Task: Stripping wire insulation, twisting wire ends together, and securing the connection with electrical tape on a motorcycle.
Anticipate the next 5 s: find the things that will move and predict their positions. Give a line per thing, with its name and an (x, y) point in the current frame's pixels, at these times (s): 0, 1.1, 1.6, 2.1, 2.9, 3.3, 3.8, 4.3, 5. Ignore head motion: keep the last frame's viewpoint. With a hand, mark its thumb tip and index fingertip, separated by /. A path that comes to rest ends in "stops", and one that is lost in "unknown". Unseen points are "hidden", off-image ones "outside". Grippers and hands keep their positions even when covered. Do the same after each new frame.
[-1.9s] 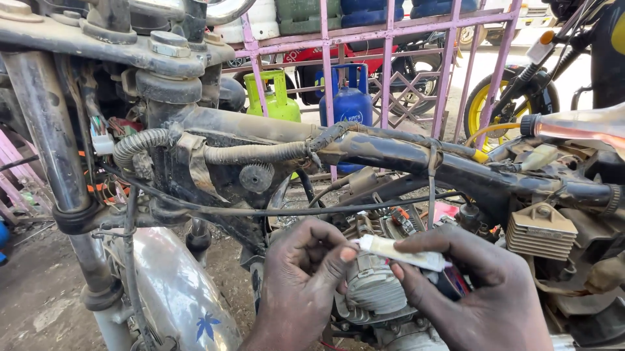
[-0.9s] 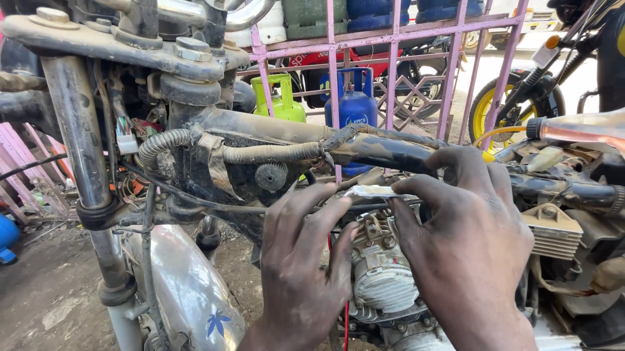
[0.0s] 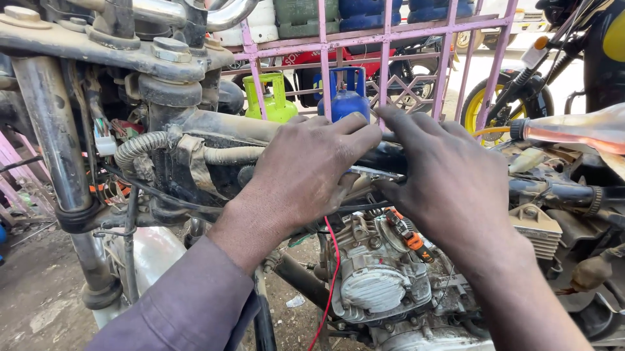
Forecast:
left hand: (364, 179)/(374, 138) (340, 170)/(351, 127) (338, 169)/(352, 130) (363, 181)/(356, 136) (362, 174)/(355, 138) (356, 174)/(355, 135) (368, 175)/(356, 136) (369, 176)/(357, 136) (352, 170)/(359, 135)
right hand: (373, 187)/(386, 124) (375, 178)/(382, 138) (377, 180)/(383, 135) (371, 178)/(388, 142) (366, 180)/(389, 144) (363, 180)/(391, 144) (365, 181)/(389, 143) (366, 179)/(388, 143) (377, 178)/(391, 147)

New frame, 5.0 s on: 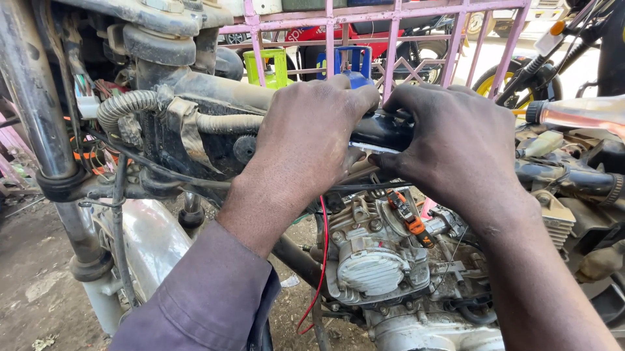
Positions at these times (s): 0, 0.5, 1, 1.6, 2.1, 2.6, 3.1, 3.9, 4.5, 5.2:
white LED strip with red and black wires: (374, 148) (378, 148) (378, 148) (379, 144) (381, 142) (383, 141) (376, 141) (376, 135) (385, 151) (371, 145)
left hand: (355, 146)/(366, 108) (365, 162)/(365, 107) (365, 161)/(368, 104) (361, 147)/(361, 123) (366, 149)/(358, 124) (374, 184)/(372, 118) (351, 249)/(333, 251) (315, 212)/(332, 253) (299, 203)/(317, 238) (263, 197)/(294, 218)
right hand: (382, 156)/(399, 123) (382, 156)/(395, 118) (377, 158)/(397, 120) (377, 160)/(397, 119) (388, 152)/(400, 121) (375, 151)/(396, 109) (373, 155)/(396, 123) (359, 144)/(392, 92) (372, 173)/(387, 157) (361, 164)/(393, 116)

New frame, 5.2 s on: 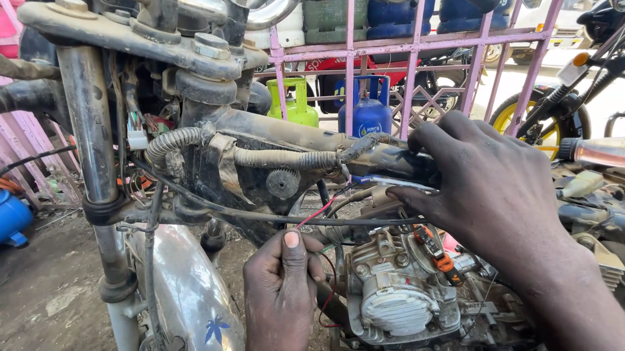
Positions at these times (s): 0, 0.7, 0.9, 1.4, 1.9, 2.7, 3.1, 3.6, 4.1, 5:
left hand: (293, 232)/(322, 254) (279, 238)/(289, 254) (272, 238)/(282, 247) (291, 240)/(300, 244) (275, 212)/(295, 210) (286, 281)/(307, 255) (232, 252)/(253, 257) (293, 287)/(297, 287) (293, 316)/(293, 262) (289, 264)/(294, 273)
right hand: (392, 202)/(425, 155) (393, 196)/(437, 169) (393, 196)/(437, 171) (391, 196)/(439, 170) (390, 195)/(441, 171) (391, 196)/(435, 166) (395, 195)/(434, 169) (396, 196)/(428, 168) (395, 197)/(429, 168) (395, 206)/(428, 157)

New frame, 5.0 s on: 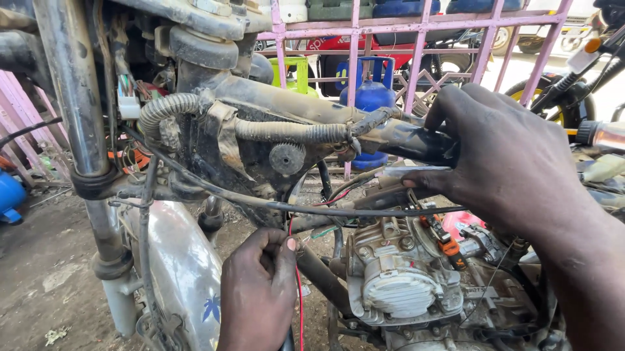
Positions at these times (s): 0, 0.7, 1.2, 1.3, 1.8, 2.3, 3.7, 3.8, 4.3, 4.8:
white LED strip with red and black wires: (415, 170) (424, 187) (422, 191) (424, 190) (424, 191) (419, 193) (420, 189) (421, 189) (415, 191) (413, 191)
roll of black electrical tape: hidden (352, 302) (344, 327) (344, 317) (349, 300) (340, 307) (352, 283) (351, 279) (341, 294) (330, 311)
left hand: (290, 243)/(295, 251) (301, 261)/(305, 266) (296, 272)/(304, 279) (296, 276)/(304, 278) (299, 287)/(307, 283) (304, 311)/(301, 310) (316, 300)/(318, 298) (318, 300)/(321, 298) (306, 291)/(300, 295) (313, 283)/(309, 291)
right hand: (405, 184)/(444, 132) (308, 291)/(309, 300) (304, 316)/(309, 307) (305, 308)/(306, 297) (310, 288)/(309, 291) (309, 300)/(321, 313) (327, 298)/(323, 294) (328, 296)/(326, 292) (310, 281)/(312, 287) (312, 277)/(322, 282)

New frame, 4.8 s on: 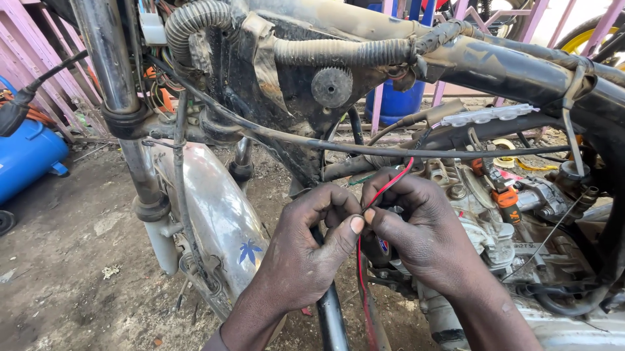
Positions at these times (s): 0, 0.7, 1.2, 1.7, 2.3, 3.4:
white LED strip with red and black wires: (486, 115) (484, 117) (488, 117) (488, 127) (483, 125) (488, 128)
roll of black electrical tape: (377, 248) (376, 219) (389, 218) (386, 220) (385, 217) (400, 231)
left hand: (360, 219)/(356, 227) (347, 227)/(339, 232) (354, 219)/(351, 222) (361, 236)/(344, 237) (350, 230)/(341, 232) (359, 217)/(354, 224)
right hand: (358, 214)/(369, 219) (357, 228)/(357, 227) (364, 221)/(365, 223) (364, 236)/(359, 232) (364, 230)/(355, 225) (377, 239)/(377, 231)

